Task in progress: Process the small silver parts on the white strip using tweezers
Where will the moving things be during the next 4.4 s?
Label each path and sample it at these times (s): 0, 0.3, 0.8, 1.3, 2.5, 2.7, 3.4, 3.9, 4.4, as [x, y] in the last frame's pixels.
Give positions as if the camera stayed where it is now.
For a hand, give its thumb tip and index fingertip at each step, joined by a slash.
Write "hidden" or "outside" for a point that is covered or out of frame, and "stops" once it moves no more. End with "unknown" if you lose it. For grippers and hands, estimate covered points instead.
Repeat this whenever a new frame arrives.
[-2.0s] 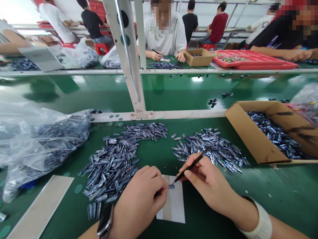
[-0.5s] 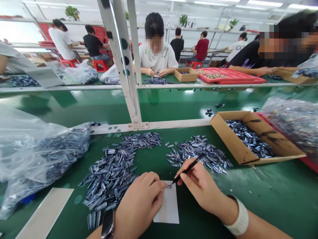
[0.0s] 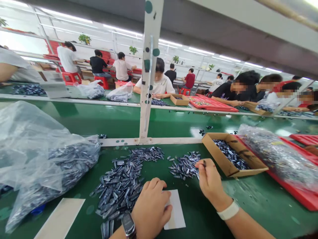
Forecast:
black tweezers: [204, 164] [166, 166] hidden hidden [190, 180] [192, 180] [183, 172] [181, 175] [180, 175]
small white card with a tan strip: [173, 210] [173, 210] [173, 210] [173, 210] [174, 199] [175, 198] [175, 197] [172, 200] [173, 201]
small heap of silver-blue parts: [187, 165] [193, 165] [197, 162] [200, 163] stops
left hand: [168, 205]/[171, 201] [168, 205]/[168, 200] [169, 205]/[168, 195] [161, 191]/[163, 190] [164, 194]/[167, 194] [164, 195]/[168, 191] [165, 191]/[168, 188] [163, 192]/[167, 191] [163, 192]/[165, 193]
right hand: [198, 163]/[194, 164] [167, 162]/[164, 156] [181, 162]/[176, 161] [182, 178]/[178, 175] [193, 159]/[189, 180] [192, 158]/[185, 179] [181, 175]/[182, 172] [178, 179]/[178, 174] [177, 178]/[177, 175]

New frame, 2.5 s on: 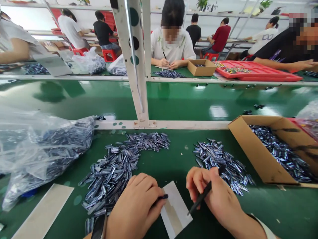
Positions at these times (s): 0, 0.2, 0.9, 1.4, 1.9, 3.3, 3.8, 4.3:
black tweezers: [201, 198] [205, 198] [190, 183] [187, 183] [186, 181] [185, 179] [186, 177] [189, 178]
right hand: [213, 165]/[200, 195] [209, 161]/[193, 191] [186, 189]/[188, 179] [181, 192]/[183, 178] [179, 188]/[182, 179] [176, 182]/[182, 179] [177, 183]/[181, 180] [179, 186]/[181, 183]

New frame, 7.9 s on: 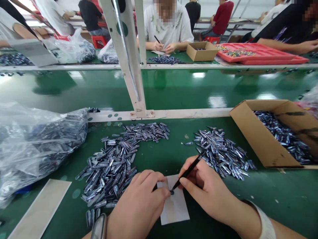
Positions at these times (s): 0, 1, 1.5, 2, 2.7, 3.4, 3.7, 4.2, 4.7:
black tweezers: [189, 171] [207, 165] [195, 195] [200, 187] [191, 179] [190, 176] [190, 173] [190, 173] [192, 175]
left hand: [158, 194]/[167, 199] [130, 155]/[134, 155] [131, 156]/[134, 155] [141, 164]/[144, 168] [162, 195]/[170, 201] [163, 195]/[170, 204] [163, 195]/[169, 206] [163, 195]/[169, 205] [161, 198]/[169, 202]
right hand: [181, 177]/[183, 174] [195, 176]/[196, 170] [196, 214]/[188, 203] [197, 201]/[193, 192] [187, 186]/[186, 182] [184, 184]/[186, 181] [184, 176]/[187, 173] [182, 179]/[185, 176] [185, 182]/[186, 178]

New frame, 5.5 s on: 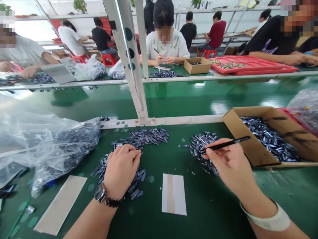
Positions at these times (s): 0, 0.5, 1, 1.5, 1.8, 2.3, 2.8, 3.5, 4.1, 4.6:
black tweezers: [225, 145] [189, 173] [186, 170] [183, 171] [182, 171] [182, 171] [183, 169] [184, 169] [190, 166] [205, 157]
small white card with a tan strip: [174, 195] [174, 195] [170, 188] stops
left hand: [137, 153]/[140, 155] [141, 155]/[143, 157] [162, 185]/[167, 182] [160, 182]/[165, 188] [161, 184]/[166, 192] [161, 184]/[164, 193] [162, 185]/[164, 194] [161, 188]/[167, 191] [158, 179]/[167, 183] [141, 160]/[143, 161]
right hand: [206, 148]/[211, 147] [184, 179]/[182, 174] [181, 176]/[181, 171] [178, 177]/[178, 174] [177, 177]/[177, 174] [176, 177]/[177, 174] [178, 170]/[181, 168] [178, 173]/[180, 171] [184, 168]/[186, 167] [193, 162]/[196, 159]

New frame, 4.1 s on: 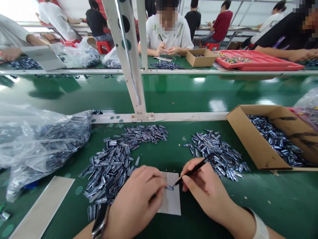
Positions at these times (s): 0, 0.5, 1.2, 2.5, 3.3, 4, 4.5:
black tweezers: [193, 171] [211, 162] [186, 180] [187, 173] [188, 173] [191, 175] [232, 154]
small silver-blue part: hidden hidden hidden [168, 192] [169, 192] [171, 193] [197, 159]
left hand: [156, 185]/[165, 188] [137, 161]/[139, 162] [148, 170]/[155, 169] [156, 192]/[164, 197] [157, 191]/[165, 198] [156, 197]/[171, 199] [128, 158]/[133, 158]
right hand: [185, 173]/[189, 171] [196, 166]/[201, 163] [180, 188]/[179, 183] [181, 176]/[184, 173] [180, 178]/[182, 176] [184, 178]/[184, 177] [211, 153]/[219, 153]

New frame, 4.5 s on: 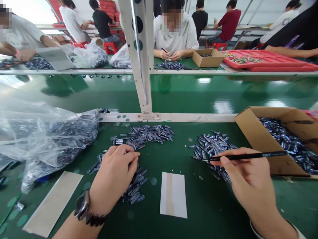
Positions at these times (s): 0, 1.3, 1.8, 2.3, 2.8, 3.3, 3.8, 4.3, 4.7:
black tweezers: [244, 157] [212, 164] [193, 180] [192, 179] [190, 180] [197, 174] stops
small silver-blue part: hidden hidden [169, 189] [171, 190] [175, 192] stops
left hand: [135, 156]/[139, 156] [138, 157]/[144, 157] [162, 190]/[167, 197] [161, 188]/[166, 196] [165, 191]/[169, 199] stops
right hand: [222, 155]/[229, 155] [202, 167]/[205, 164] [186, 189]/[188, 182] [184, 188]/[187, 181] [182, 190]/[186, 181] [187, 178]/[193, 172] [188, 179]/[192, 174] [189, 181]/[192, 177] [189, 181]/[193, 176]

